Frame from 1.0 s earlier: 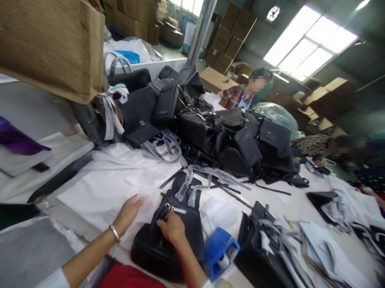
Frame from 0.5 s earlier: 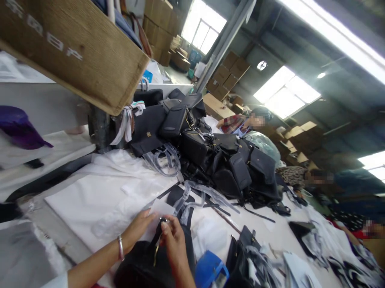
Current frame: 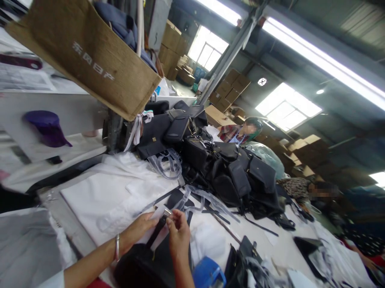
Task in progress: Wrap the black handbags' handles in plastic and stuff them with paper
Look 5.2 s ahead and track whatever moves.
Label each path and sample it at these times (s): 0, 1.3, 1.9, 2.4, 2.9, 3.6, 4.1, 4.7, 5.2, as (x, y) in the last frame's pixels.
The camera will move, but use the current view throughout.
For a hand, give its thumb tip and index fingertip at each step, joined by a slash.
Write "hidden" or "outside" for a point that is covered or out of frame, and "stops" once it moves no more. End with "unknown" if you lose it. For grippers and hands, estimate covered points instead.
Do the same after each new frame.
white wrapping sheet: (158, 218) (164, 222) (165, 219) (169, 222) (171, 227) (179, 229) (181, 235) (177, 236) (177, 234)
black handbag with gold zipper: (153, 260) (167, 248) (165, 251) (164, 253) (170, 258) (173, 258) (179, 261) (179, 257) (179, 256)
left hand: (168, 219)/(177, 213) (172, 217)/(174, 210) (178, 217)/(180, 212) (179, 226)/(179, 223) (178, 227)/(179, 228) (174, 238)/(185, 238) (188, 240)/(183, 235) stops
right hand: (178, 219)/(179, 212) (187, 217)/(184, 209) (181, 216)/(174, 214) (182, 218)/(179, 224) (184, 225)/(183, 225) (189, 238)/(192, 227) (195, 244)/(197, 233) outside outside

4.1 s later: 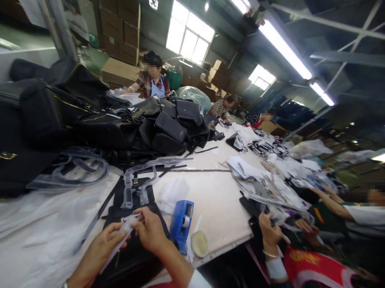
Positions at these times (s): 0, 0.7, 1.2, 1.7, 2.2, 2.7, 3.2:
white wrapping sheet: (123, 232) (122, 235) (121, 234) (117, 235) (104, 244) (88, 253) (104, 247)
black handbag with gold zipper: (132, 252) (135, 246) (135, 246) (133, 242) (117, 265) (113, 256) (118, 262)
left hand: (134, 228)/(133, 225) (134, 227)/(133, 224) (133, 226)/(132, 223) (130, 224)/(132, 223) (119, 232)/(122, 232) (109, 232)/(119, 228) (121, 226)/(124, 228)
right hand: (145, 222)/(142, 213) (192, 240)/(193, 249) (188, 256)/(189, 265) (176, 246)/(172, 250) (135, 227)/(128, 215) (123, 224)/(116, 222) (123, 215)/(124, 218)

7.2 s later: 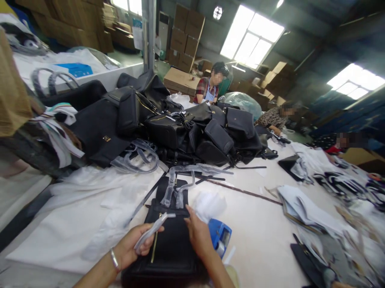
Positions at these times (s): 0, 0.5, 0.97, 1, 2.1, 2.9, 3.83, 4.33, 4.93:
white wrapping sheet: (150, 232) (147, 222) stops
white wrapping sheet: hidden hidden hidden hidden hidden (220, 202) (219, 200) (231, 190) (231, 209)
black handbag with gold zipper: (165, 248) (165, 244) (171, 242) (173, 242) (227, 173) stops
left hand: (161, 228)/(167, 229) (149, 218)/(151, 215) (209, 271)/(219, 249) (212, 269)/(221, 249) (218, 198)/(221, 188) (222, 203)/(217, 192) unknown
right hand: (194, 221)/(191, 207) (225, 237)/(223, 243) (217, 269)/(217, 257) (219, 267)/(217, 254) (238, 200)/(234, 195) (226, 198)/(226, 197) (225, 199)/(225, 196) (244, 194)/(245, 195) (252, 206)/(248, 207)

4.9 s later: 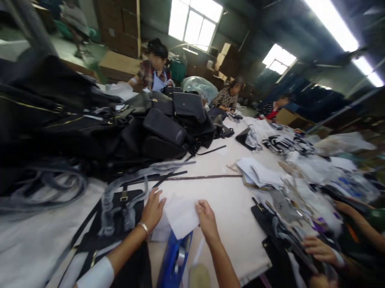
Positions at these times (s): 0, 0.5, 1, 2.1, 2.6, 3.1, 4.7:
white wrapping sheet: (182, 216) (102, 287) outside (89, 286) (107, 286) (125, 287) hidden
black handbag with gold zipper: (111, 256) (111, 256) outside outside outside outside hidden
left hand: (173, 200)/(173, 193) (116, 274)/(130, 255) (90, 287)/(101, 261) (103, 287)/(118, 259) unknown
right hand: (203, 203)/(201, 205) (145, 237)/(144, 232) (141, 270)/(142, 261) (127, 269)/(129, 255) (148, 256)/(145, 255) (152, 250)/(152, 250) unknown

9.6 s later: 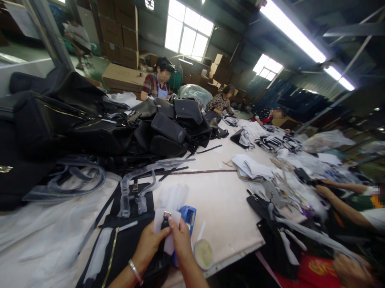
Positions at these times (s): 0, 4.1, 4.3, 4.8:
white wrapping sheet: (167, 227) (180, 221) (178, 225) (174, 227)
right hand: (179, 217)/(174, 212) (187, 208)/(186, 209) (189, 214)/(186, 216) (188, 220)/(187, 214)

